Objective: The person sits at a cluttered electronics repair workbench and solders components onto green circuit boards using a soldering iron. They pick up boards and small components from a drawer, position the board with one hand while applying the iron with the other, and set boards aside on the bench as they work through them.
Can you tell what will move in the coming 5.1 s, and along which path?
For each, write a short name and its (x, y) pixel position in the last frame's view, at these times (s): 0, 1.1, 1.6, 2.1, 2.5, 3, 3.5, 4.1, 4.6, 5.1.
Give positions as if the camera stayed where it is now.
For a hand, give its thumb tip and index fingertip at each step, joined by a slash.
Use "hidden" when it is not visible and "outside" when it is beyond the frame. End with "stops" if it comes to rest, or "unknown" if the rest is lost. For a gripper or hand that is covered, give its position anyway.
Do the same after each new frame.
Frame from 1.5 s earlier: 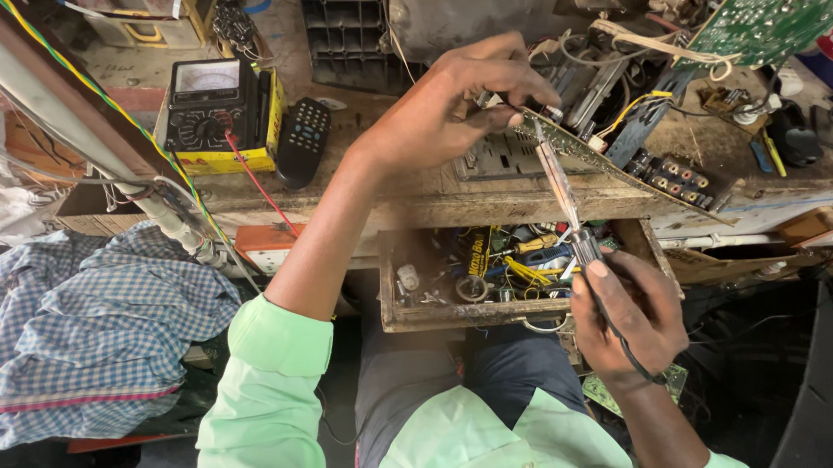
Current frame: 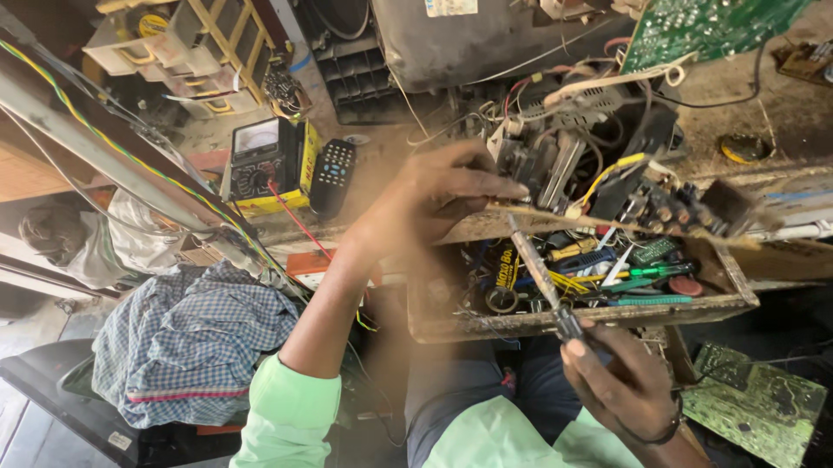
large green circuit board: (622, 218) (590, 242) (565, 200) (575, 166) (565, 176) (596, 167) (592, 166) (576, 201) (581, 207) (580, 206)
soldering iron with black handle: (562, 312) (805, 199) outside outside outside outside outside (797, 194) (753, 202) (776, 188)
left hand: (485, 209)/(520, 187) (450, 231)/(458, 223) (475, 144)/(471, 125) (525, 89)/(553, 49) (529, 94)/(551, 55) (528, 93)/(546, 74) (546, 97)/(569, 65) (589, 120)/(617, 90) (599, 120)/(621, 89) (600, 120)/(622, 91)
right hand: (563, 353)/(573, 338) (706, 264)/(770, 237) (775, 238)/outside (796, 192)/(832, 164) outside outside outside outside (785, 255)/outside outside

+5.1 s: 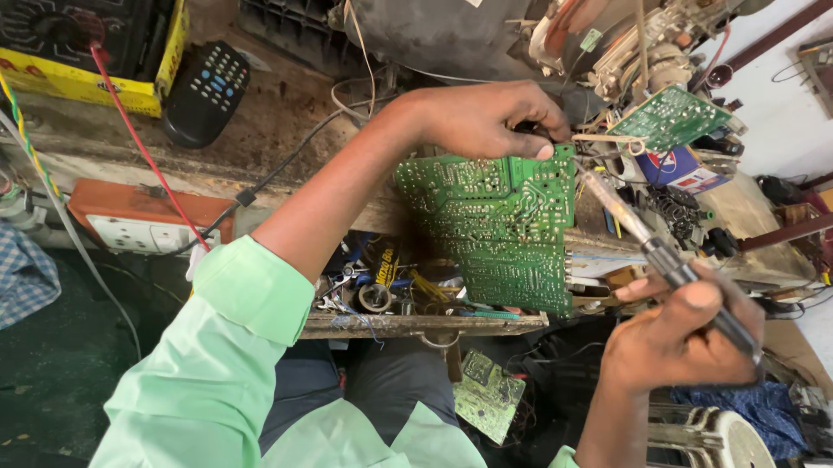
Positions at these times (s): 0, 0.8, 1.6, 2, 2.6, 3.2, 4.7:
soldering iron with black handle: (659, 252) (662, 249) (701, 170) (696, 155) (617, 276) (632, 282) (624, 286)
left hand: (550, 160)/(563, 144) (550, 160)/(564, 138) (543, 168)/(555, 154) (543, 181)/(559, 164) (544, 179)/(573, 170) stops
right hand: (706, 291)/(693, 270) (710, 291)/(694, 270) (795, 173)/(755, 188) (794, 127)/(753, 142) (642, 310)/(666, 293) (668, 319)/(669, 297) (656, 324)/(657, 301)

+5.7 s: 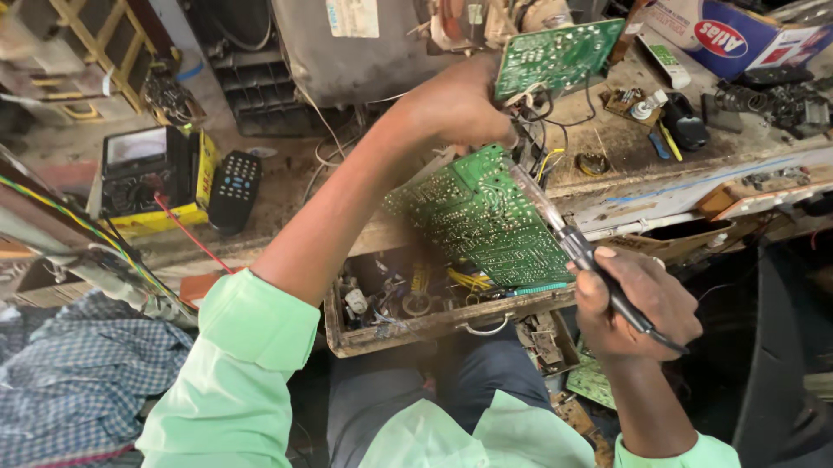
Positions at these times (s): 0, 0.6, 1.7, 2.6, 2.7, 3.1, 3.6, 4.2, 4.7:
large green circuit board: (484, 218) (501, 224) (497, 228) (492, 230) (494, 230) (501, 235) stops
soldering iron with black handle: (573, 242) (565, 261) (567, 270) (569, 265) (583, 259) (640, 236) (630, 240) (602, 249) (601, 252)
left hand: (509, 137)/(512, 97) (517, 153)/(510, 108) (510, 158)/(491, 135) (507, 159)/(488, 133) (513, 161)/(498, 143) (517, 168)/(503, 155) (516, 164)/(506, 149) (520, 166)/(509, 164) (517, 163)/(507, 147)
right hand: (589, 272)/(610, 250) (564, 292)/(595, 276) (567, 299)/(595, 284) (579, 301)/(596, 279) (599, 294)/(608, 268) (709, 239)/(670, 230) (674, 258)/(660, 236) (640, 271)/(640, 246) (633, 285)/(635, 258)

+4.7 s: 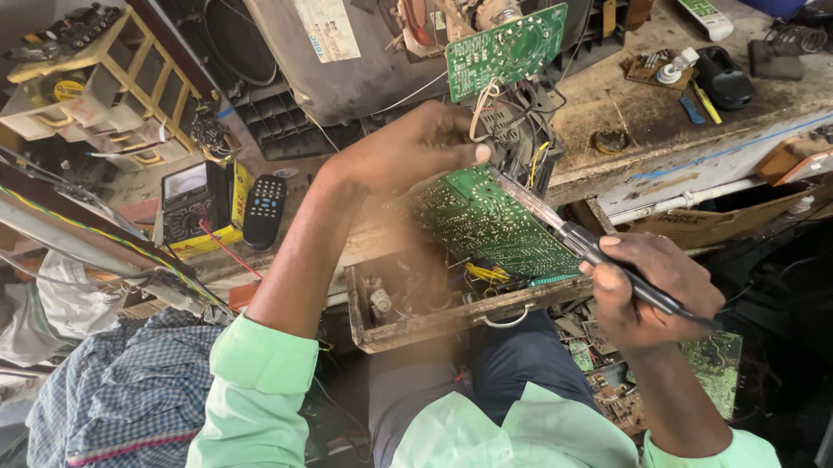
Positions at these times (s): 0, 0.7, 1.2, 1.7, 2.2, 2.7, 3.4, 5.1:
large green circuit board: (487, 225) (489, 229) (491, 233) (491, 234) (490, 234) (488, 232) (489, 235) (463, 230)
soldering iron with black handle: (578, 238) (590, 234) (657, 182) (613, 230) (610, 231) (596, 244) (582, 255) hidden
left hand: (489, 158)/(489, 141) (491, 165)/(506, 138) (502, 177)/(521, 147) (500, 177)/(517, 153) (500, 177)/(517, 153) (497, 171)/(515, 147) (499, 174)/(513, 154) (517, 209)/(506, 173)
right hand: (609, 270)/(618, 241) (627, 248)/(627, 218) (732, 143)/(701, 169) (670, 234)/(653, 221) (662, 247)/(646, 228) (647, 268)/(632, 240) (614, 294)/(616, 259) (537, 226)/(557, 218)

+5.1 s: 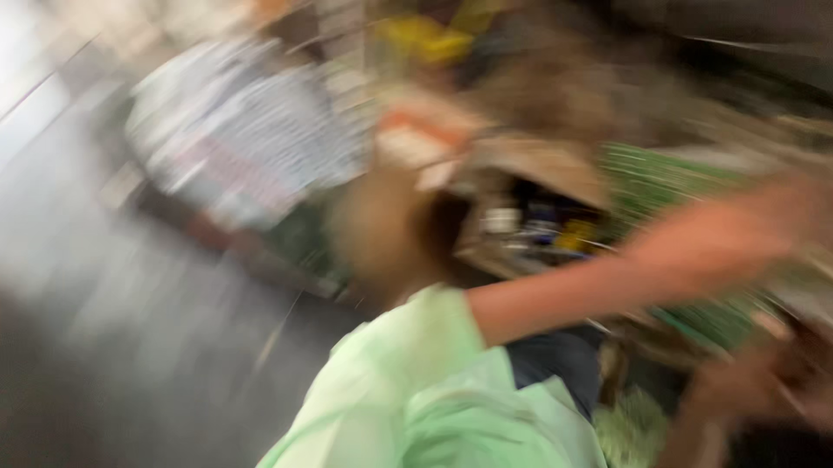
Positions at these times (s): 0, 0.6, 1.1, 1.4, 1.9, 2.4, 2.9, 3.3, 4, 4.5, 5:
large green circuit board: (677, 241) (721, 268) (723, 274) (729, 278) (732, 279) (747, 277) (737, 278) (739, 280) (737, 275) (735, 280) (741, 282)
soldering iron with black handle: hidden (831, 332) outside outside outside outside outside outside stops
left hand: (763, 268)/(801, 229) (809, 231)/(828, 219) (786, 231)/(815, 210) (779, 236)/(807, 216) (777, 232)/(794, 217) (762, 247)/(803, 219) (766, 227)/(778, 211) (774, 233)/(787, 217) (762, 219)/(784, 206) (764, 226)/(784, 209) (751, 231)/(817, 208)
right hand: (781, 303)/(825, 316) (740, 320)/(789, 331) (745, 317)/(806, 329) (744, 316)/(804, 329) (748, 319)/(811, 330) (750, 318)/(813, 330) (754, 318)/(816, 328) (747, 317)/(807, 327) (745, 317)/(803, 325) (751, 318)/(809, 327) (752, 321)/(810, 328)

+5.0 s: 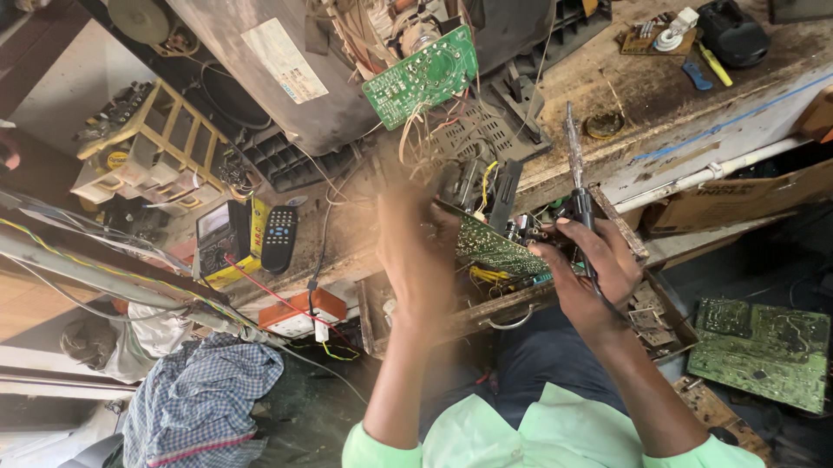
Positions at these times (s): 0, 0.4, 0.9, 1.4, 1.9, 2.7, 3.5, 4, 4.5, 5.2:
large green circuit board: (482, 242) (452, 250) (420, 282) (418, 282) (416, 280) (416, 281) (415, 289) (421, 287) (408, 262) (406, 255)
soldering iron with black handle: (581, 202) (575, 223) (534, 270) (529, 265) (524, 263) (531, 256) (524, 266) (531, 267) (548, 190) (540, 178)
left hand: (441, 217)/(433, 187) (395, 246)/(393, 219) (361, 287)/(350, 282) (358, 287)/(345, 285) (360, 285)/(349, 281) (355, 287)/(345, 281) (363, 294)/(346, 282) (368, 295)/(349, 280) (353, 244)/(364, 223) (359, 233)/(361, 212)
right hand: (540, 245)/(562, 221) (527, 263)/(550, 244) (505, 301)/(504, 298) (497, 294)/(503, 294) (493, 291)/(499, 289) (498, 294)/(505, 288) (496, 298)/(498, 297) (502, 298)/(506, 294) (504, 246)/(534, 222) (499, 237)/(529, 209)

